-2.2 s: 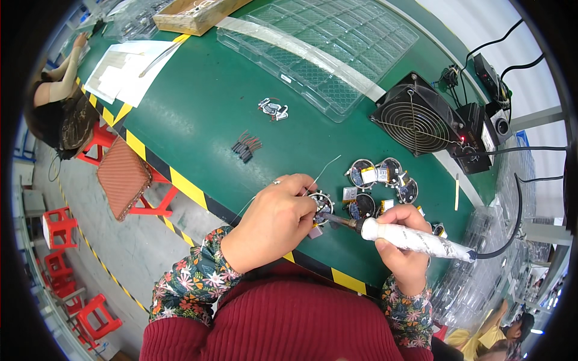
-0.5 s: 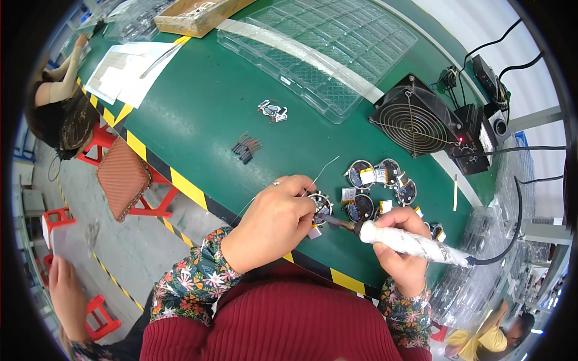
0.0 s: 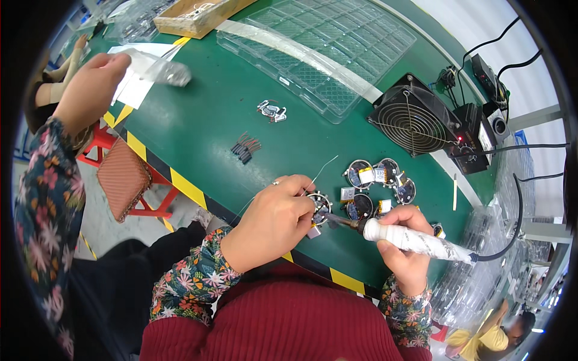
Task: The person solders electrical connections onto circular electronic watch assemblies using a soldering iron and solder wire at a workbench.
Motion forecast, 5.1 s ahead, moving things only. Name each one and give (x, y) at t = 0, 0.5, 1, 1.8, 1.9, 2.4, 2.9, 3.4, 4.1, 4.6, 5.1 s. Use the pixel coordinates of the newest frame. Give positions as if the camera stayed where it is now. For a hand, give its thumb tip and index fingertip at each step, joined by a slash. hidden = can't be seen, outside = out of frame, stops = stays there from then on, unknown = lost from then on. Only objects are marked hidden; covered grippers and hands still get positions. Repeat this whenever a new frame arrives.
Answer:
white-handled soldering iron: (399, 236) (431, 233) (453, 234) (451, 234) (451, 233) (449, 233) (450, 234) (449, 233) (443, 232) (510, 234) (495, 203)
thin solder wire: (315, 179) (312, 180) (315, 179) (310, 180) (309, 179) (305, 171) (302, 170) (304, 170) (301, 169) (298, 163) (297, 164)
round watch assembly with battery: (317, 208) (316, 209) (321, 213) (319, 214) (319, 214) (317, 209) (316, 204) (316, 204) (313, 196) stops
left hand: (310, 215)/(308, 214) (304, 221)/(321, 202) (310, 230)/(320, 210) (311, 232)/(320, 222) (311, 231)/(319, 222) (308, 230)/(317, 215) (307, 227)/(318, 212) (308, 224)/(318, 212) (306, 214)/(310, 204) (305, 208)/(308, 199) (306, 207)/(307, 200)
right hand: (383, 240)/(389, 222) (422, 238)/(429, 217) (449, 239)/(455, 218) (446, 239)/(451, 219) (447, 239)/(451, 218) (446, 239)/(450, 219) (448, 238)/(451, 219) (447, 239)/(449, 219) (440, 236)/(443, 216) (513, 231)/(518, 223) (502, 199)/(504, 190)

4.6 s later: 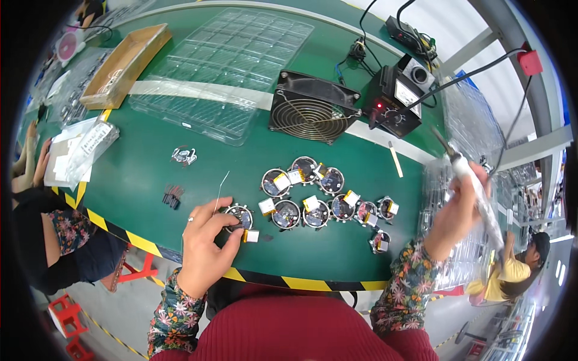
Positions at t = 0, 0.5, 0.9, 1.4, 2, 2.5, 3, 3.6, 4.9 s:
white-handled soldering iron: (469, 180) (442, 155) (463, 180) (372, 200) (349, 209) (348, 209) (343, 209) (324, 219) (321, 223)
thin solder wire: (219, 194) (218, 196) (223, 201) (229, 215) (236, 217) (237, 217) (239, 216) (219, 205) (229, 195)
left hand: (240, 231)/(237, 223) (240, 230)/(236, 224) (223, 223)/(222, 216) (228, 227)/(227, 223) (228, 226)/(228, 224) (230, 226)/(230, 223) (231, 226)/(231, 222) (236, 235)/(235, 224) (241, 227)/(241, 223)
right hand: (470, 176)/(474, 165) (447, 148)/(448, 137) (484, 189)/(470, 171) (394, 198)/(371, 182) (363, 206)/(345, 191) (361, 205)/(343, 192) (355, 206)/(340, 192) (315, 227)/(318, 204) (306, 234)/(305, 216)

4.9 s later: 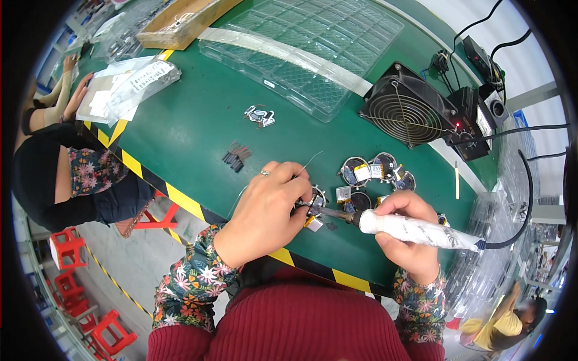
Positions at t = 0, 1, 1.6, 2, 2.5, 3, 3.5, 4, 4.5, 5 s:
white-handled soldering iron: (397, 226) (410, 228) (407, 227) (407, 227) (397, 225) (396, 224) (395, 223) (397, 223) (401, 223) (407, 224)
thin solder wire: (301, 170) (311, 170) (313, 173) stops
right hand: (379, 233)/(385, 214) (392, 235)/(399, 214) (390, 235)/(396, 213) (390, 235)/(395, 214) (377, 233)/(382, 213) (377, 233)/(380, 213) (379, 236)/(380, 212) (381, 235)/(382, 211) (385, 229)/(388, 209) (391, 231)/(395, 208)

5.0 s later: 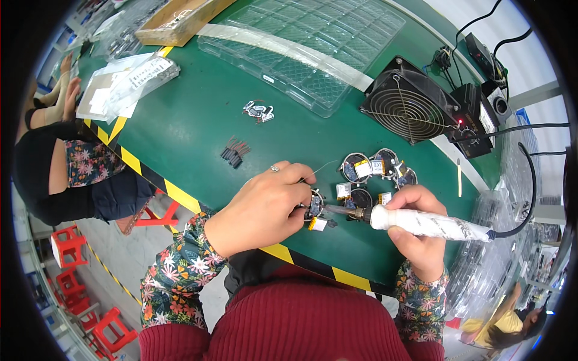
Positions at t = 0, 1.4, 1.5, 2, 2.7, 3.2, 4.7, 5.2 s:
white-handled soldering iron: (408, 221) (440, 217) (440, 217) (445, 218) (445, 219) (463, 223) stops
thin solder wire: (314, 172) (305, 176) (305, 175) (298, 169) (291, 154) (342, 144) (313, 183) (313, 178)
round watch assembly with battery: (312, 205) (308, 204) (308, 204) (307, 198) (301, 175) (302, 150) stops
round watch assembly with battery: (356, 168) (356, 168) (356, 168) (356, 168) (356, 168) (356, 168) (305, 216) (303, 213)
left hand: (305, 208)/(305, 205) (300, 224)/(304, 207) (301, 224)/(304, 207) (302, 224)/(308, 202) (298, 196)/(301, 179) (340, 182)/(350, 166) (311, 214)/(318, 205) (303, 204)/(312, 195)
right hand: (392, 228)/(396, 205) (436, 227)/(434, 201) (437, 227)/(436, 200) (442, 227)/(442, 201) (442, 228)/(444, 202) (463, 233)/(462, 205) (470, 234)/(466, 205) (470, 234)/(465, 207)

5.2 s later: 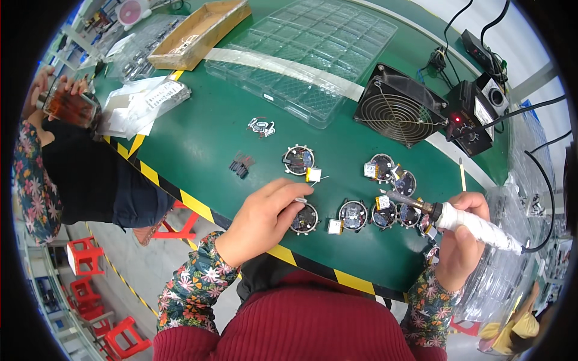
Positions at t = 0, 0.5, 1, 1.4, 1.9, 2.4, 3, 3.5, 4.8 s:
white-handled soldering iron: (460, 219) (457, 220) (459, 220) (458, 221) (458, 221) (454, 219) (388, 207) (386, 205) (396, 220)
thin solder wire: (312, 185) (300, 179) (270, 188) (219, 148) (216, 143) (213, 137) (315, 193) (324, 202) (275, 173)
round watch assembly with battery: (303, 218) (306, 207) (296, 200) stops
small black wired component: hidden hidden hidden hidden (232, 158) (214, 158) (326, 230) (336, 236) (294, 203)
left hand: (304, 209)/(311, 201) (294, 199)/(303, 189) (271, 208)/(275, 202) (235, 167)/(234, 158) (233, 156)/(232, 152) (227, 155)/(225, 153) (321, 231)/(321, 225) (330, 241)/(330, 231) (294, 208)/(292, 203)
right hand: (466, 229)/(462, 203) (465, 229)/(461, 203) (467, 229)/(462, 204) (466, 230)/(462, 204) (466, 231)/(462, 204) (466, 231)/(459, 199) (343, 242)/(385, 194) (348, 234)/(382, 189) (389, 227)/(397, 201)

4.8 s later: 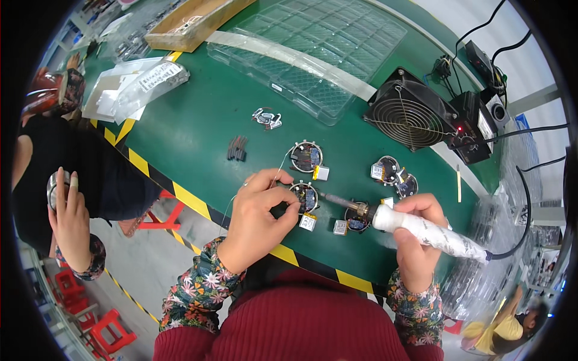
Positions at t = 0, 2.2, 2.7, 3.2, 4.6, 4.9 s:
white-handled soldering iron: (406, 225) (390, 216) stops
thin solder wire: (279, 168) hidden (289, 174) stops
right hand: (400, 231)/(408, 205) (372, 225)/(375, 201) unknown

